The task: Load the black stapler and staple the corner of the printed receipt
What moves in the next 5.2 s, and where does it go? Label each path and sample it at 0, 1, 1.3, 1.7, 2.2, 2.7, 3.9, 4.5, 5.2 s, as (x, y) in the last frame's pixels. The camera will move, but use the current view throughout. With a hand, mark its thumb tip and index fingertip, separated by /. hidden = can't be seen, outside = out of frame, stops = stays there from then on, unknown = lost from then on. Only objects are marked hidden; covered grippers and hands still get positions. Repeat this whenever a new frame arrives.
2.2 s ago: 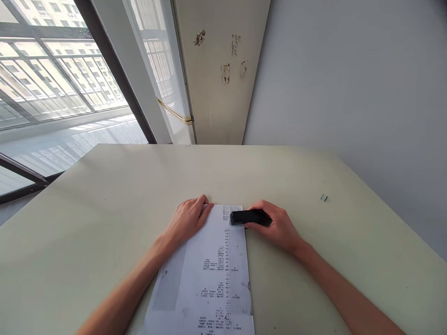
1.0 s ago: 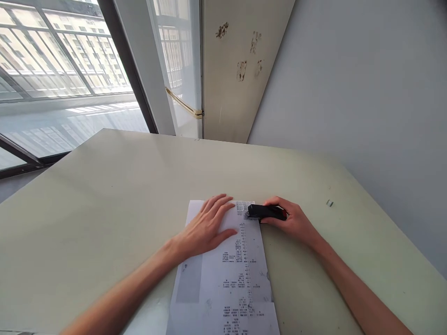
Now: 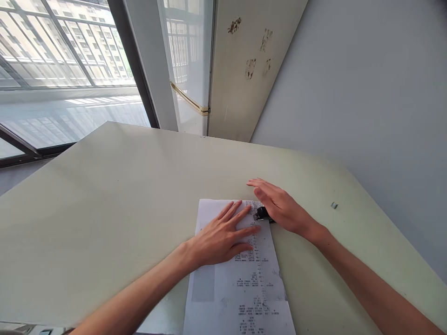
black stapler: (265, 214) (256, 214) (254, 215) (254, 216) (256, 214) (254, 215) (272, 212) (269, 194) (269, 193)
printed paper receipt: (236, 268) (236, 268) (236, 268) (236, 268) (236, 268) (236, 268) (232, 264) (205, 252) (208, 251)
left hand: (252, 250)/(260, 230) (254, 252)/(261, 230) (254, 253)/(260, 230) (254, 252)/(259, 231) (254, 251)/(260, 229) (253, 250)/(259, 230) (241, 240)/(253, 224) (194, 185)/(186, 185) (195, 188)/(185, 192)
right hand: (256, 190)/(245, 185) (247, 197)/(241, 192) (246, 199)/(240, 193) (246, 198)/(240, 194) (248, 194)/(242, 194) (246, 196)/(242, 193) (268, 210)/(258, 201) (269, 199)/(267, 190) (271, 199)/(267, 189)

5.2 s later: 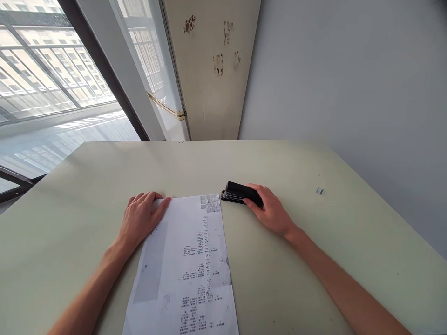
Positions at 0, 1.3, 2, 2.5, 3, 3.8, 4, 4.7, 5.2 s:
black stapler: (242, 195) (241, 201) (244, 201) (245, 201) (209, 198) (202, 201) (206, 203) (220, 210) (220, 209)
printed paper receipt: (186, 264) (174, 276) (239, 276) (301, 278) (286, 259) (280, 205) (279, 205) (288, 207) (288, 207)
left hand: (169, 200)/(162, 206) (161, 206)/(162, 213) (214, 201)/(216, 205) (241, 200)/(243, 192) (207, 198)/(206, 190) (195, 207)/(191, 194) (198, 209)/(194, 197) (210, 216)/(206, 201) (201, 213)/(199, 201)
right hand: (247, 200)/(244, 189) (246, 205)/(243, 193) (292, 243)/(283, 239) (339, 244)/(349, 228) (278, 266)/(287, 233) (279, 205)/(275, 188) (277, 204)/(270, 192) (240, 198)/(235, 202) (240, 199)/(235, 201)

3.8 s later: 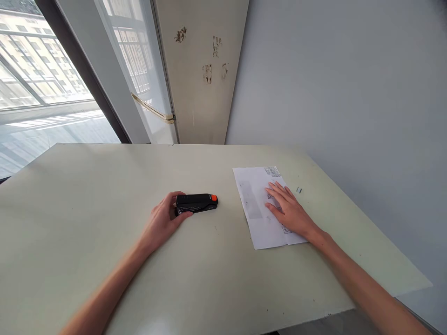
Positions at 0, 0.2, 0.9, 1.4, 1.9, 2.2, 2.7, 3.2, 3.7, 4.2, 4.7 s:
black stapler: (196, 203) (200, 205) (215, 212) (216, 211) (215, 211) (216, 213) (204, 226) (196, 224) (206, 212) (179, 173) (162, 173)
long thin staple strip: hidden hidden hidden hidden hidden (183, 218) (170, 214) (157, 211) (159, 210) (162, 210) (163, 210)
left hand: (189, 210)/(184, 197) (193, 212)/(187, 200) (205, 217)/(200, 204) (196, 215)/(194, 203) (198, 223)/(195, 202) (179, 202)/(184, 195) (157, 194)/(173, 192) (154, 197)/(164, 198) (171, 203)/(190, 202) (155, 198)/(167, 194) (154, 196)/(170, 191)
right hand: (268, 204)/(263, 189) (266, 203)/(259, 193) (234, 198)/(228, 202) (233, 199)/(228, 202) (233, 199)/(228, 205) (224, 212)/(224, 205) (205, 220)/(205, 228) (198, 219)/(199, 224) (205, 213)/(212, 207) (180, 176)/(181, 169) (167, 177)/(167, 172)

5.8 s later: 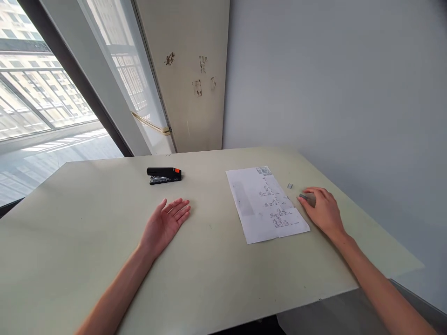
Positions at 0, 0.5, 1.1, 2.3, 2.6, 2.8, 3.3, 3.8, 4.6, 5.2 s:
black stapler: (164, 175) (164, 175) (164, 175) (164, 175) (164, 175) (164, 175) (164, 175) (166, 177) (228, 212) (227, 212)
printed paper receipt: (264, 203) (264, 203) (255, 210) (175, 241) (159, 243) (154, 245) (157, 240) stops
short wide staple strip: (291, 186) (281, 194) (266, 206) (167, 234) stops
left hand: (168, 200)/(179, 200) (163, 214)/(170, 212) (162, 214)/(172, 216) (157, 210)/(153, 206) (147, 212)/(144, 199) (143, 210)/(139, 197) (141, 202)/(136, 193) (168, 179)/(164, 173) (229, 215)/(224, 208) (216, 222)/(213, 214)
right hand: (300, 197)/(303, 193) (289, 186)/(288, 183) (259, 222)/(261, 201) (209, 255)/(199, 233) (200, 252)/(191, 231) (208, 224)/(201, 219) (210, 220)/(208, 227) (212, 218)/(210, 225) (241, 188)/(239, 190) (238, 191)/(235, 195)

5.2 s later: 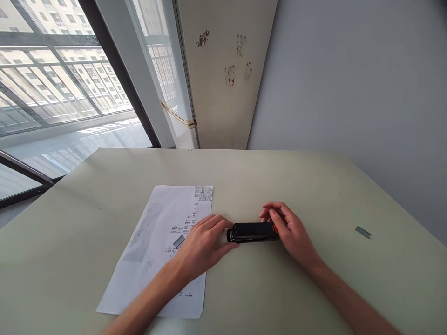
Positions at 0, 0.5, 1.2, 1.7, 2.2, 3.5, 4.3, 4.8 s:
black stapler: (253, 233) (251, 233) (259, 225) stops
short wide staple strip: (179, 241) (179, 241) (179, 241) (179, 241) (188, 234) (217, 234) (214, 220) (218, 223)
left hand: (237, 244)/(234, 231) (234, 240)/(231, 237) (218, 230)/(218, 231) (184, 245)/(182, 232) (186, 235)/(183, 239) (213, 231)/(214, 239) (211, 221)/(216, 219) (216, 222)/(219, 223)
right hand: (270, 209)/(264, 211) (269, 210)/(262, 213) (258, 232)/(257, 222) stops

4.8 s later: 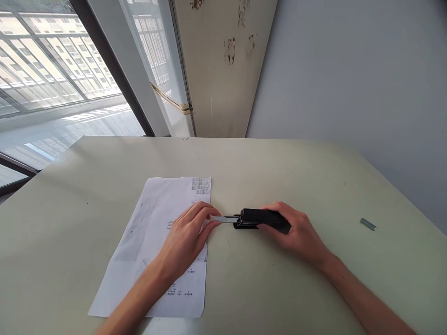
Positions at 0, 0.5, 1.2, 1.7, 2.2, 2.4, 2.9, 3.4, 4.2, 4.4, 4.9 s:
black stapler: (263, 220) (263, 220) (263, 226) (257, 252) (255, 249) (254, 244) (259, 236) (266, 229) (271, 219) (273, 220) (269, 224)
printed paper receipt: (161, 243) (161, 243) (161, 243) (161, 243) (161, 243) (161, 243) (173, 246) (189, 277) (214, 285) (212, 286) (224, 291)
short wide staple strip: (217, 219) (220, 218) (228, 236) hidden hidden hidden hidden hidden hidden hidden hidden
left hand: (216, 219)/(219, 220) (218, 218)/(220, 219) (226, 242)/(224, 240) (243, 264)/(230, 250) (238, 257)/(228, 248) (222, 233)/(217, 220) (188, 184)/(181, 183) (204, 201)/(197, 206) (217, 205)/(216, 199) (229, 225)/(231, 214) (242, 243)/(242, 216)
right hand: (261, 224)/(261, 215) (261, 223)/(261, 215) (261, 231)/(261, 222) (252, 265)/(252, 248) (249, 260)/(251, 245) (250, 254)/(252, 239) (254, 244)/(258, 234) (259, 234)/(263, 225) (263, 225)/(267, 215) (265, 227)/(267, 217) (270, 193)/(260, 200)

